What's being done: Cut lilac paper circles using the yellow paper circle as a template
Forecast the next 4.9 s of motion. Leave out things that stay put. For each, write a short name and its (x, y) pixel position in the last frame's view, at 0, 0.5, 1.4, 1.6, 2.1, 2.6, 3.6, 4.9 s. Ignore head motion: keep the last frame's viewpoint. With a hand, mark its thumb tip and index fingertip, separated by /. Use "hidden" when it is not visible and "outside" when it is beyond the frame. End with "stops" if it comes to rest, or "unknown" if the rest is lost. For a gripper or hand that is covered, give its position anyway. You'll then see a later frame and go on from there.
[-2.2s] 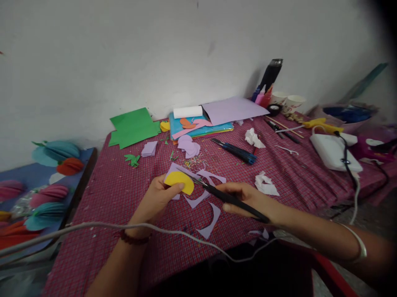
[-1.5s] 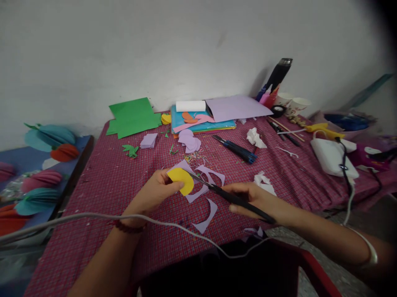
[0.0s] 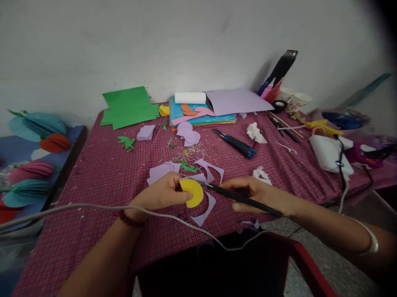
black-handled scissors: (230, 194) (232, 194) (231, 197) (232, 197) (231, 197) (206, 135) (214, 145) (214, 145)
yellow paper template: (192, 192) (192, 198) (192, 202) (192, 203) (192, 205) (189, 195) (184, 174) (202, 158)
rounded lilac paper piece: (195, 181) (193, 185) (193, 191) (194, 191) (193, 191) (176, 161) hidden (166, 133)
left hand: (194, 198)/(198, 201) (192, 204)/(195, 203) (188, 209)/(193, 209) (186, 211)/(192, 212) (186, 213)/(192, 214) (169, 167)/(176, 162) (196, 173)/(193, 178) (171, 143)/(165, 141)
right hand: (231, 211)/(214, 196) (236, 211)/(219, 198) (238, 213)/(221, 201) (239, 214)/(222, 201) (239, 214)/(224, 203) (206, 146)/(205, 142) (206, 157)/(201, 149) (205, 162)/(207, 160)

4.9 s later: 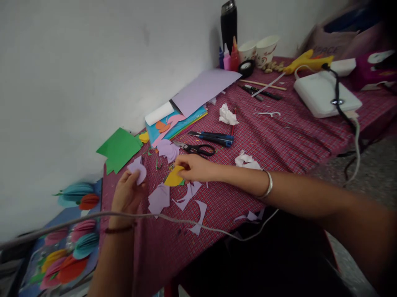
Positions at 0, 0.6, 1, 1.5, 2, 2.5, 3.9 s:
yellow paper template: (174, 177) (182, 168) (182, 176) (183, 173) (183, 177) (181, 184) (183, 186)
rounded lilac paper piece: (138, 170) (170, 152) stops
lilac paper rectangle: (159, 199) (159, 199) (159, 199) (159, 199) (158, 195) (156, 190) (177, 190)
curved lilac paper scrap: hidden (164, 190) (163, 191) (165, 169) (163, 189) (139, 192) (139, 192)
left hand: (144, 177)/(141, 176) (161, 194)/(159, 186) (163, 200)/(164, 194) (170, 180)/(171, 170) (155, 210)/(161, 196) (151, 193)/(161, 188) (174, 187)/(181, 198)
right hand: (181, 178)/(179, 176) (181, 164)/(185, 166) (183, 171)/(186, 173) (182, 169)/(185, 170) (182, 174)/(185, 174) (176, 181)/(180, 178) (180, 185)/(187, 183)

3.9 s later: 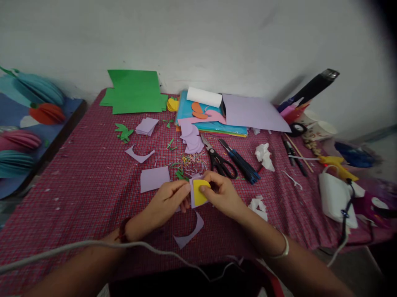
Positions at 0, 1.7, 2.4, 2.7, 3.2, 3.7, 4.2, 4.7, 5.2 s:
yellow paper template: (201, 192) hidden (118, 237) (117, 237) (135, 230) (151, 221) (150, 227) stops
lilac paper rectangle: (195, 193) hidden (110, 272) (110, 273) (133, 262) (152, 244) (145, 248) (143, 254) (144, 254)
curved lilac paper scrap: (192, 233) (192, 233) (224, 215) (223, 214) (217, 202) (211, 191) stops
right hand: (199, 189)/(206, 192) (224, 264)/(214, 250) (237, 269)/(235, 252) (236, 248)/(238, 246) (168, 213)/(159, 195) (161, 220)/(163, 223) (157, 226)/(163, 226) (160, 227)/(165, 228) (164, 229)/(169, 229)

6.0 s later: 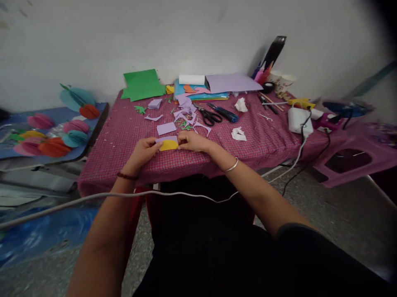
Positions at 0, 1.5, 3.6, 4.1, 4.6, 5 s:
yellow paper template: (169, 145) (164, 146) (187, 149) (182, 150) (185, 152) (162, 147)
lilac paper rectangle: (167, 142) (162, 143) (187, 144) (181, 144) (185, 146) (160, 141)
right hand: (178, 149)/(182, 147) (173, 136)/(178, 146) (181, 163)/(187, 165) (184, 157)/(183, 161) (191, 153)/(188, 159) (207, 128)/(204, 132)

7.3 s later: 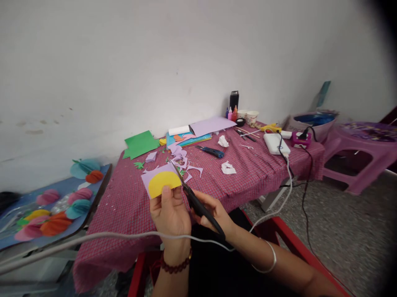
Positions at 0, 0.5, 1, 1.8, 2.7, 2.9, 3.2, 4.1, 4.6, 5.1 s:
black-handled scissors: (195, 202) (198, 204) (198, 207) (195, 209) (193, 210) (195, 212) stops
yellow paper template: (164, 183) (165, 183) (162, 184) (154, 188) (156, 194) (158, 197) (165, 201) (163, 198) (161, 197) (159, 197)
lilac paper rectangle: (161, 178) (162, 178) (160, 179) (153, 182) (154, 185) (156, 186) (163, 191) (162, 189) stops
left hand: (168, 184)/(162, 181) (167, 184)/(165, 184) (166, 185)/(162, 184) (158, 189)/(154, 188) (158, 195)/(157, 191) (160, 198)/(160, 194) (166, 202)/(167, 199) (165, 198)/(163, 194) (164, 197)/(161, 190) (161, 197)/(160, 189)
right hand: (200, 224)/(187, 192) (201, 225)/(192, 195) (204, 228)/(191, 198) (204, 229)/(189, 201) (204, 232)/(186, 205) (208, 231)/(186, 207) (209, 229)/(186, 207) (204, 229)/(185, 205) (202, 229)/(186, 209) (201, 228)/(186, 211)

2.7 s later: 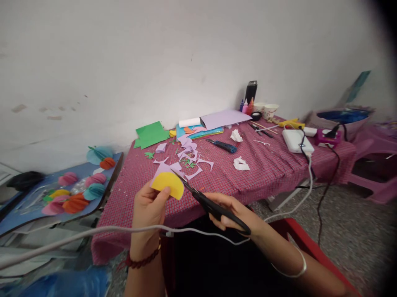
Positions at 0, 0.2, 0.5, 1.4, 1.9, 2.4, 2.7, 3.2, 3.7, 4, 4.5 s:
black-handled scissors: (207, 204) (210, 205) (209, 205) (208, 204) (209, 205) (210, 206) (210, 206) (204, 212) (200, 210) stops
yellow paper template: (169, 184) (170, 187) (177, 192) (176, 188) (174, 188) (172, 187) (168, 188) (160, 194) (175, 210) stops
lilac paper rectangle: (167, 175) (169, 176) (175, 182) (174, 179) (172, 179) (173, 177) (171, 175) (165, 181) (181, 203) stops
left hand: (171, 185)/(170, 181) (173, 188)/(172, 184) (178, 193)/(179, 189) (178, 188)/(176, 185) (177, 188)/(173, 181) (174, 188)/(173, 179) (169, 189)/(170, 181) (161, 194)/(164, 186) (176, 214)/(177, 207) stops
right hand: (218, 226)/(199, 198) (223, 226)/(199, 200) (226, 224)/(199, 200) (219, 224)/(197, 197) (217, 224)/(198, 201) (215, 222)/(199, 203) (219, 226)/(198, 202) (219, 227)/(195, 206) (216, 229)/(194, 217) (215, 231)/(192, 211) (210, 231)/(193, 214)

